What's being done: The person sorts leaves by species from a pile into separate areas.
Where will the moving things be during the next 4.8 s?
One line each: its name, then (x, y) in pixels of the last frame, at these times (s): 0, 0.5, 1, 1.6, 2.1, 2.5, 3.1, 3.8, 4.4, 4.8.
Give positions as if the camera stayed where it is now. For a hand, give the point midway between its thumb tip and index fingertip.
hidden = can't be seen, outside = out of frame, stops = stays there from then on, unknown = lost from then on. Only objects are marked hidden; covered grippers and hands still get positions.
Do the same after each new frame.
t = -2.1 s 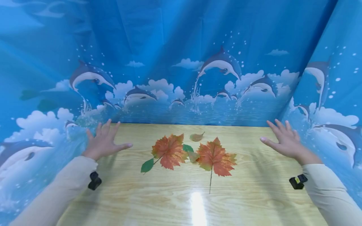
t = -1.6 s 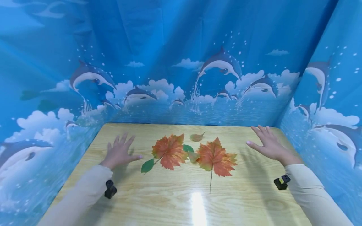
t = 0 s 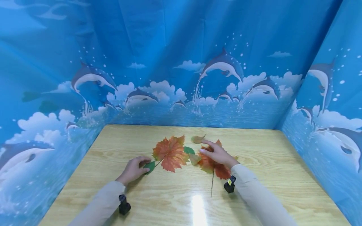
small green leaf: (150, 166) (150, 166) (150, 166) (150, 166) (149, 166) (150, 166) (150, 166) (154, 167) (178, 186) (181, 189)
left hand: (150, 165) (150, 166) (150, 166) (150, 166) (150, 166) (150, 166) (149, 167) (151, 164) (175, 184) (179, 187)
right hand: (200, 145) (192, 144) (190, 148) (188, 150) (188, 150) (188, 151) (191, 149) stops

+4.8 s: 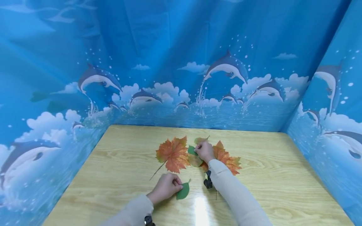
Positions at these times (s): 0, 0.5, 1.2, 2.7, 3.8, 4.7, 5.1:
small green leaf: (192, 150) (192, 150) (193, 140) (193, 191) stops
left hand: (181, 188) (182, 188) (182, 188) (182, 188) (174, 175) (160, 169) (158, 169)
right hand: (195, 151) (194, 151) (195, 140) (194, 188) (194, 188) unknown

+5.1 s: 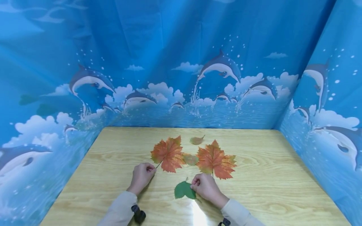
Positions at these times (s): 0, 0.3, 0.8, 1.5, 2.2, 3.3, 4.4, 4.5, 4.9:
large orange maple leaf: (167, 153) (167, 153) (168, 153) (168, 153) (168, 153) (168, 152) (123, 154) stops
left hand: (154, 170) (154, 170) (154, 170) (154, 170) (154, 170) (151, 169) (109, 176) stops
right hand: (191, 188) (191, 187) (204, 180) (212, 183) (214, 182) (216, 183) (219, 184) stops

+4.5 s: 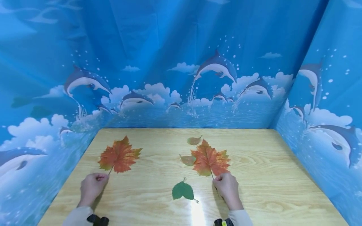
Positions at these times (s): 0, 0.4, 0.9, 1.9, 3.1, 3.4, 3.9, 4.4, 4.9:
large orange maple leaf: (210, 159) (210, 159) (209, 159) (209, 160) (210, 163) (214, 156) (187, 138) (146, 137) (135, 151)
right hand: (217, 184) (217, 184) (214, 181) (215, 184) (223, 182) (228, 177) (198, 161) (156, 158) (139, 168)

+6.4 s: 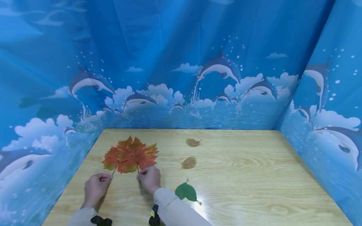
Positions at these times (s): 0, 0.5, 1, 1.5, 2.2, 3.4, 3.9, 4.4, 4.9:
left hand: (109, 178) (109, 178) (109, 178) (109, 178) (109, 178) (109, 178) (118, 160) (169, 158) (184, 166)
right hand: (137, 175) (137, 176) (158, 148) (199, 133) (199, 142) stops

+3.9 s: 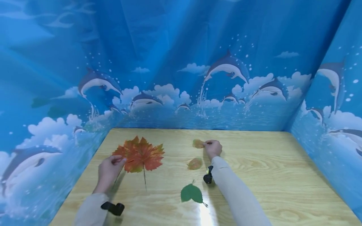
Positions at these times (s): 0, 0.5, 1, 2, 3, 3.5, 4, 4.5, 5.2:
small yellow-brown leaf: (198, 144) (199, 144) (198, 143) (199, 144) (197, 154) (198, 161) stops
left hand: (124, 159) (175, 158) (190, 168) stops
right hand: (204, 143) (205, 143) (204, 143) (204, 143) (202, 148) (202, 156) stops

